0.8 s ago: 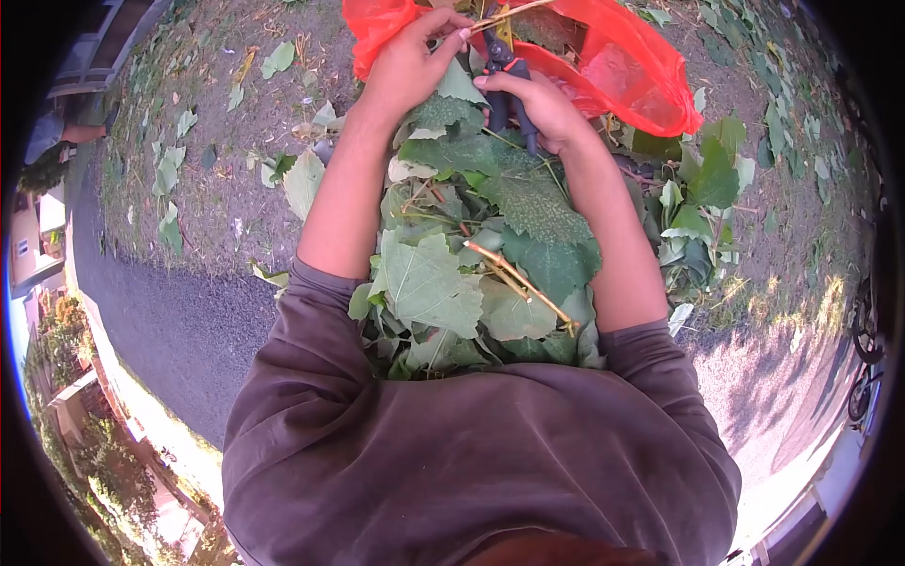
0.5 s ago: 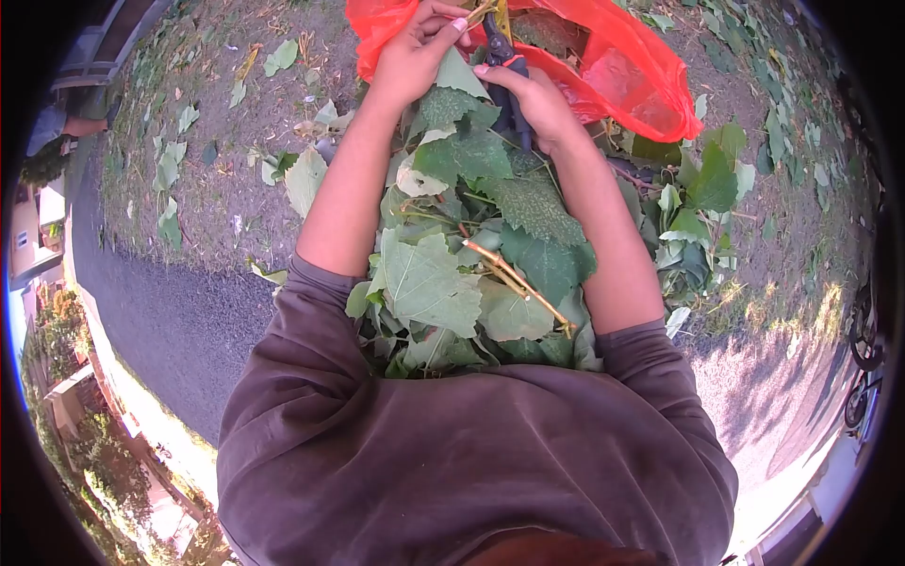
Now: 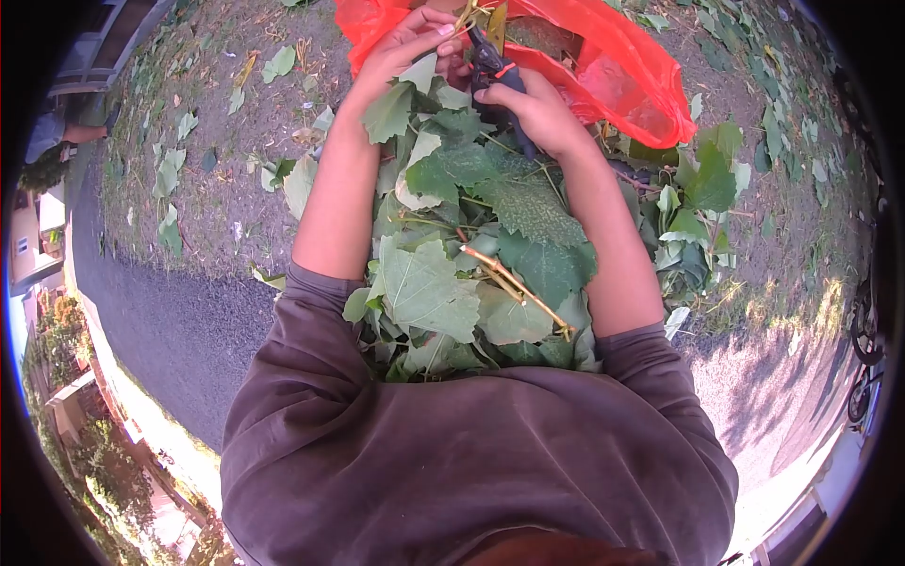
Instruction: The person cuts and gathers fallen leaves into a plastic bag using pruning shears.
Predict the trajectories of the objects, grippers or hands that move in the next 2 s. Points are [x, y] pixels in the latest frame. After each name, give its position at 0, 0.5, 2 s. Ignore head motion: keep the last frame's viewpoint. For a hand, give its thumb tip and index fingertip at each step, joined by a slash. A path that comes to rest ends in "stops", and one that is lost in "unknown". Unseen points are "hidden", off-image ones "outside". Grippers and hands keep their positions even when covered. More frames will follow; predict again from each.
leafy vine sprig with yellowish stem: [424, 91] [424, 90] [464, 94]
left hand: [449, 30]/[459, 21] [451, 38]/[463, 33] [472, 35]/[468, 31]
right hand: [482, 92]/[473, 88] [480, 82]/[474, 89] [483, 70]/[472, 74]

